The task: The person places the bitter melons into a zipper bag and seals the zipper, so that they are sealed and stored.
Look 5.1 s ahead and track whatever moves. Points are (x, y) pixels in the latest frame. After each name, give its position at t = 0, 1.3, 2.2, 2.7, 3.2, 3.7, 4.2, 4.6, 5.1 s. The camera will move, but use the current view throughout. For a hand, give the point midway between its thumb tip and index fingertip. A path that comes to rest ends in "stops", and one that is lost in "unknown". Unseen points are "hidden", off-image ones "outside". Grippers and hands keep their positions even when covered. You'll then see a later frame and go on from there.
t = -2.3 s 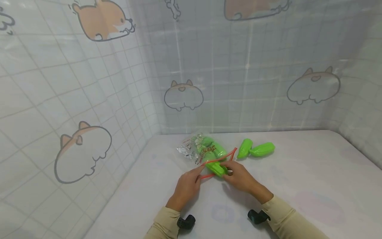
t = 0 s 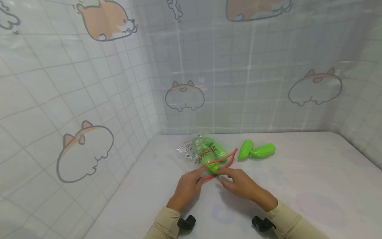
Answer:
right hand: (211, 179) (205, 181) (203, 183) (201, 184) (200, 183) (200, 182) (203, 179) (211, 173) (226, 164)

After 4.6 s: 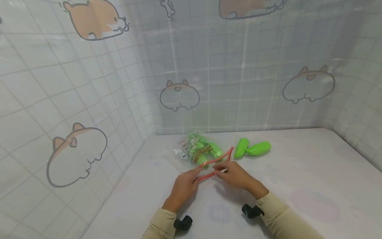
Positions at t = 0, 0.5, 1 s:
right hand: (207, 172) (222, 163) (237, 154)

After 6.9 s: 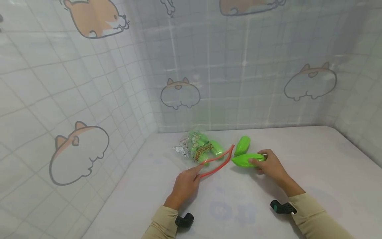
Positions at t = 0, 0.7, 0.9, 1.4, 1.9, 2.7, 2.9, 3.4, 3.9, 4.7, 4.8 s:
green bitter melon: (248, 160) (244, 163) (242, 164) (233, 163) (226, 165) (220, 165) (219, 165) stops
right hand: (247, 157) (241, 160) (241, 163) (232, 162) (224, 164) (217, 165) (216, 166) (213, 166) (211, 165) (215, 165) (215, 165)

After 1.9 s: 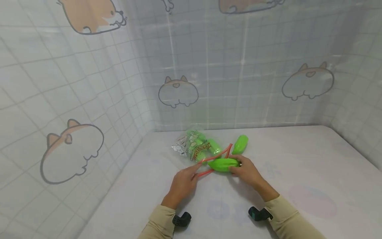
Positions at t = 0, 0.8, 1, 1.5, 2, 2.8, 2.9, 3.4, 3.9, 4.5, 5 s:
green bitter melon: (224, 165) (217, 164) (216, 165) (215, 164) (214, 164) (214, 164) (214, 164) (213, 164) (210, 164) (208, 163) (206, 162)
right hand: (222, 163) (215, 164) (214, 166) (211, 165) (208, 165) (212, 164) (212, 164) (209, 172) (204, 171) (209, 175) (206, 180)

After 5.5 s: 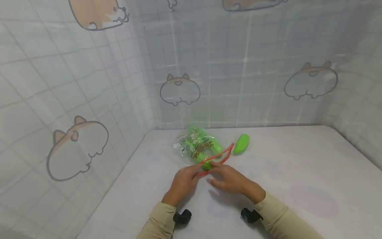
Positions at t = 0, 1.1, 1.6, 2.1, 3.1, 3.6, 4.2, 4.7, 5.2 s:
right hand: (201, 179) (198, 175) (199, 173) (209, 169) unknown

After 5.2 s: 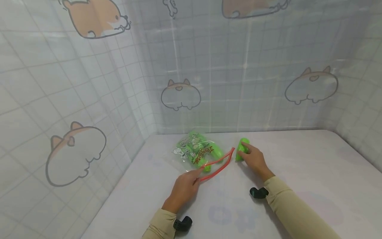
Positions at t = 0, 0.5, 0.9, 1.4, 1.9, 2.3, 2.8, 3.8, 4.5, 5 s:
green bitter melon: (242, 149) (244, 150) (244, 155) (241, 163) (237, 171) (229, 174) (222, 176) (215, 173) (213, 172) (213, 170)
right hand: (234, 147) (239, 148) (241, 153) (238, 162) (234, 170) (224, 173) (218, 175) (210, 174) (208, 172) (210, 170)

